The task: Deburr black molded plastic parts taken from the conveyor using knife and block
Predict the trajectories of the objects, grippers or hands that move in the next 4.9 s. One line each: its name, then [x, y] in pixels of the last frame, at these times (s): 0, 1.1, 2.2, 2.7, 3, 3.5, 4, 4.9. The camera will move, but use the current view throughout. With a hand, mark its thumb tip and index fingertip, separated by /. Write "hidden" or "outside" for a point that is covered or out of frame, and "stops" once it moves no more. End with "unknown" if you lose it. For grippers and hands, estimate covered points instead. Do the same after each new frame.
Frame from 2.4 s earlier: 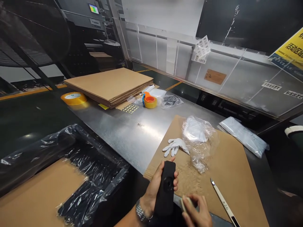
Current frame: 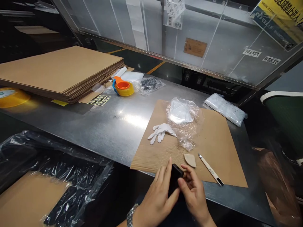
black molded plastic part: [175, 177] [162, 183] [147, 170] [146, 171] [146, 171] [146, 170] [145, 173] [133, 174]
utility knife: [211, 170] [205, 163] [161, 202] [160, 203] [159, 203] [160, 201] [159, 203] [155, 204]
left hand: [177, 189]/[171, 161] [159, 165]/[173, 169] [136, 160]/[153, 153] [135, 165]/[153, 158] [135, 165]/[152, 157] [134, 162]/[152, 156] [134, 168]/[151, 159] [113, 179]/[134, 160]
right hand: [180, 181]/[182, 165] [205, 161]/[206, 160] [160, 202]/[161, 223] [158, 203]/[162, 226] [157, 202]/[159, 225] [158, 202]/[160, 224] [157, 204]/[159, 226] [165, 206]/[159, 194]

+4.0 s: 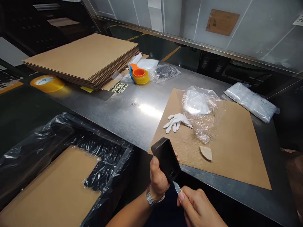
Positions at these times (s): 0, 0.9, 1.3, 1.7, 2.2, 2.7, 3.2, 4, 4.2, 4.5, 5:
black molded plastic part: [166, 160] [155, 160] [158, 159] [163, 158] [168, 159] [168, 160] [167, 159] [169, 160] [170, 160] [171, 160] [173, 161]
utility knife: [179, 190] [176, 190] [177, 189] [190, 177] [191, 185] [191, 185] [192, 184] [192, 183] [191, 183] [193, 184] [190, 185]
left hand: [156, 154]/[170, 147] [138, 162]/[155, 146] [144, 158]/[159, 146] [152, 149]/[168, 147] [160, 147]/[173, 145] [158, 149]/[173, 145] [158, 149]/[172, 145] [160, 148]/[175, 146] [161, 146]/[177, 147] [163, 146]/[179, 149] [166, 148]/[178, 148]
right hand: [177, 191]/[179, 210] [185, 194]/[178, 181] [188, 197]/[180, 182] [200, 188]/[190, 171] [194, 193]/[189, 177] [195, 193]/[189, 178] [195, 192]/[189, 177] [195, 190]/[190, 176] [196, 189]/[191, 175] [196, 187]/[194, 192] [189, 186]/[189, 200]

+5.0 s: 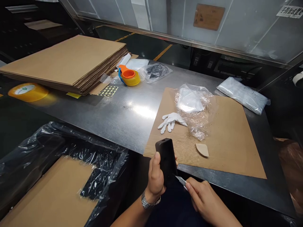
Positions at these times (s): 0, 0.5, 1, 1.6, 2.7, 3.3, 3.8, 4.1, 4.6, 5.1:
black molded plastic part: [167, 162] [176, 165] [185, 173] [191, 192] [185, 178] [203, 160] [181, 174] [182, 180] [181, 180] [185, 171]
utility knife: [185, 184] [216, 154] [224, 161] [224, 161] [224, 161] [224, 161] [215, 153] [216, 154] [219, 158] [211, 179]
left hand: [158, 150]/[172, 148] [172, 150]/[186, 153] [183, 159]/[191, 169] [188, 166]/[202, 193] [180, 159]/[194, 175] [186, 162]/[177, 142] [180, 156]/[184, 161] [183, 161]/[185, 166] [178, 156]/[189, 164] [174, 154]/[191, 160]
right hand: [185, 185]/[186, 198] [214, 157]/[212, 154] [178, 198]/[177, 183] [195, 169]/[189, 165] [196, 197]/[194, 159] [208, 175]/[217, 161] [213, 159]/[216, 151] [215, 154]/[214, 153] [217, 159]/[214, 157] [196, 178]/[195, 167]

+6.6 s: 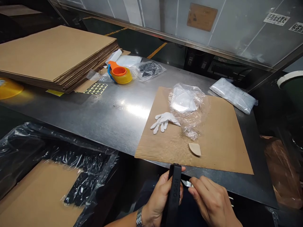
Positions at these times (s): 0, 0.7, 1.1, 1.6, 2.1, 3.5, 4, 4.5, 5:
black molded plastic part: [173, 194] [173, 195] [174, 196] [173, 196] [174, 197] [177, 201] [177, 200] [178, 200] [171, 194]
utility knife: [190, 185] [190, 186] [190, 186] [191, 181] [191, 182] [199, 176] [200, 182] [200, 174] [206, 159]
left hand: [181, 174]/[183, 169] [181, 176]/[183, 170] [181, 176]/[183, 171] [182, 179]/[183, 170] [181, 179]/[184, 173] [185, 184]/[189, 184] [186, 178]/[187, 187] [185, 177]/[189, 180] [179, 172]/[180, 170]
right hand: [193, 189]/[188, 184] [193, 190]/[190, 188] [193, 189]/[189, 189] [194, 185]/[188, 180] [194, 186]/[189, 184] [189, 174]/[185, 179] [186, 187]/[183, 174] [190, 172]/[184, 175] [201, 156]/[200, 162]

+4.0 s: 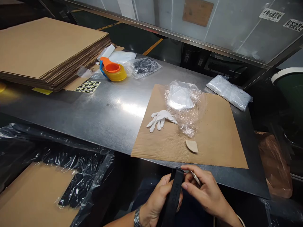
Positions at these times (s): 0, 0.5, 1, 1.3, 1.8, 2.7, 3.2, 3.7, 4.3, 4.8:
black molded plastic part: [174, 197] [175, 196] [168, 191] [169, 184] [170, 184] [168, 183] [186, 172] [178, 174] [166, 160] [173, 149]
utility knife: [196, 178] [196, 171] [203, 155] [211, 152] stops
left hand: [182, 175]/[184, 183] [182, 174]/[186, 177] [176, 169]/[177, 167] [173, 167]/[173, 169] [171, 165]/[174, 162] [168, 164]/[169, 160] [169, 186]/[178, 168] [171, 179]/[179, 177] [171, 165]/[172, 163] [172, 151]/[173, 154]
right hand: [183, 184]/[180, 171] [186, 169]/[181, 172] [197, 153]/[196, 159] [205, 148]/[205, 144] [175, 178]/[174, 166] [175, 177]/[174, 177] [200, 166]/[188, 161] [190, 159]/[178, 160] [177, 150]/[166, 152] [179, 105]/[180, 102]

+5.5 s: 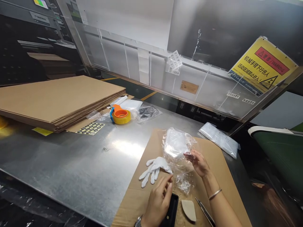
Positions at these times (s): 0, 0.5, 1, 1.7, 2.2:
black molded plastic part: [171, 211] [171, 211] [171, 211] outside outside
small clear plastic bag: [182, 153] [187, 185] [186, 190] [166, 196] [153, 207]
left hand: [172, 185]/[174, 176] [185, 175]/[183, 184] [185, 199]/[183, 202] [154, 203]/[160, 199] [149, 208]/[153, 204]
right hand: [190, 151]/[187, 154] [195, 180]/[188, 187] [187, 200]/[192, 206] [170, 219]/[172, 218] outside

